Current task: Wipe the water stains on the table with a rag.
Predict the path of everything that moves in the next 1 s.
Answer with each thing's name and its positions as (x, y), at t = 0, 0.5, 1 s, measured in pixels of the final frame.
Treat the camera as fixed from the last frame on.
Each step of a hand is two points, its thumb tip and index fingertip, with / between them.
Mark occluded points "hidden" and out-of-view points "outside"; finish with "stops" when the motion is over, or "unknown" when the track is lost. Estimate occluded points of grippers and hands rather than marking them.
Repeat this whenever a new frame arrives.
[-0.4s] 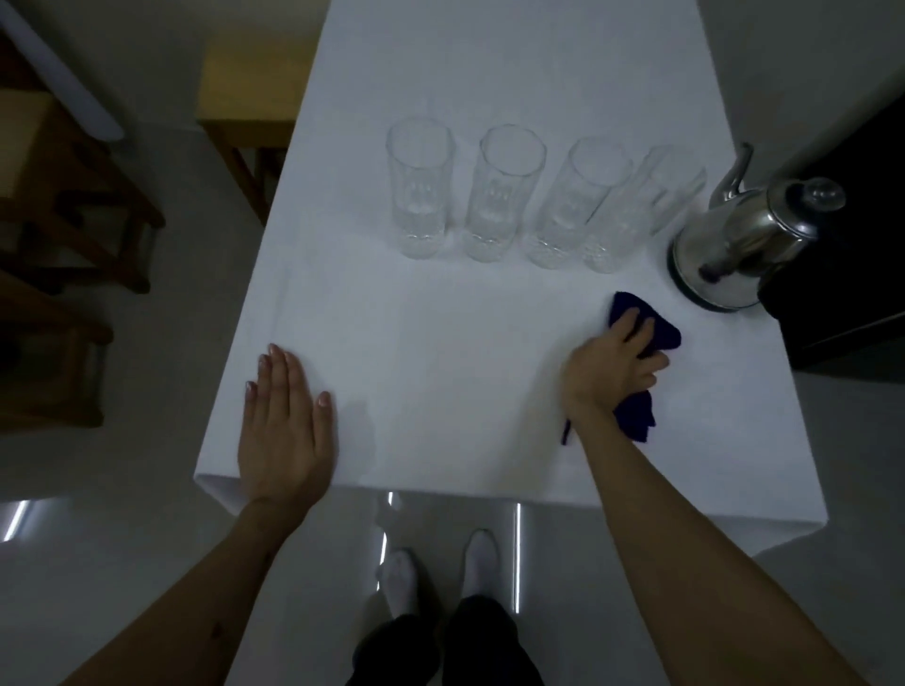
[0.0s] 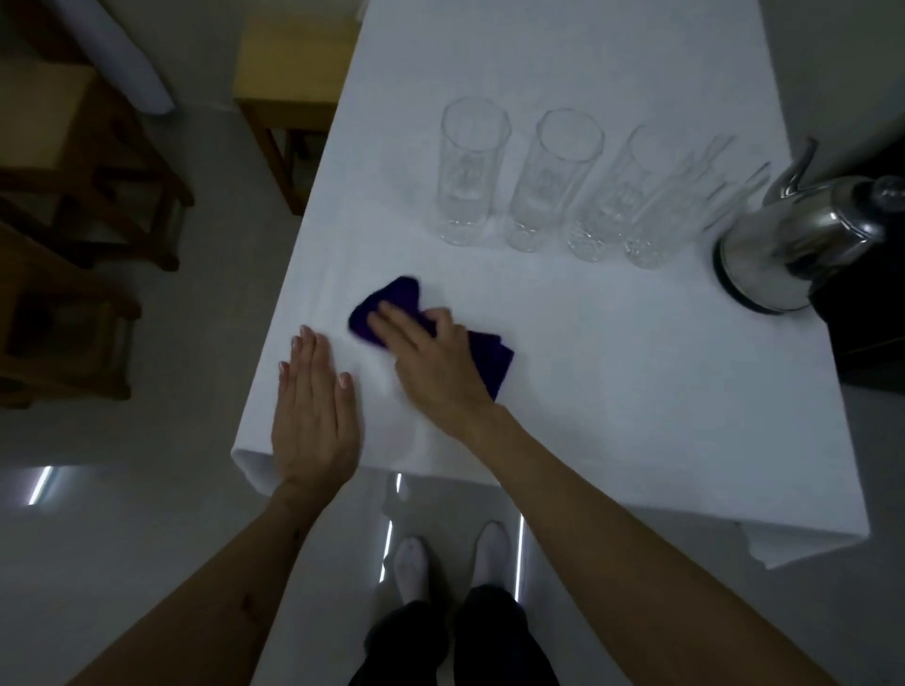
dark purple rag: (430, 337) (613, 427) (791, 413)
left hand: (338, 374)/(316, 338) (382, 374)/(340, 341) (747, 347)/(732, 314)
right hand: (408, 352)/(386, 322) (593, 434)/(569, 398) (776, 410)/(784, 371)

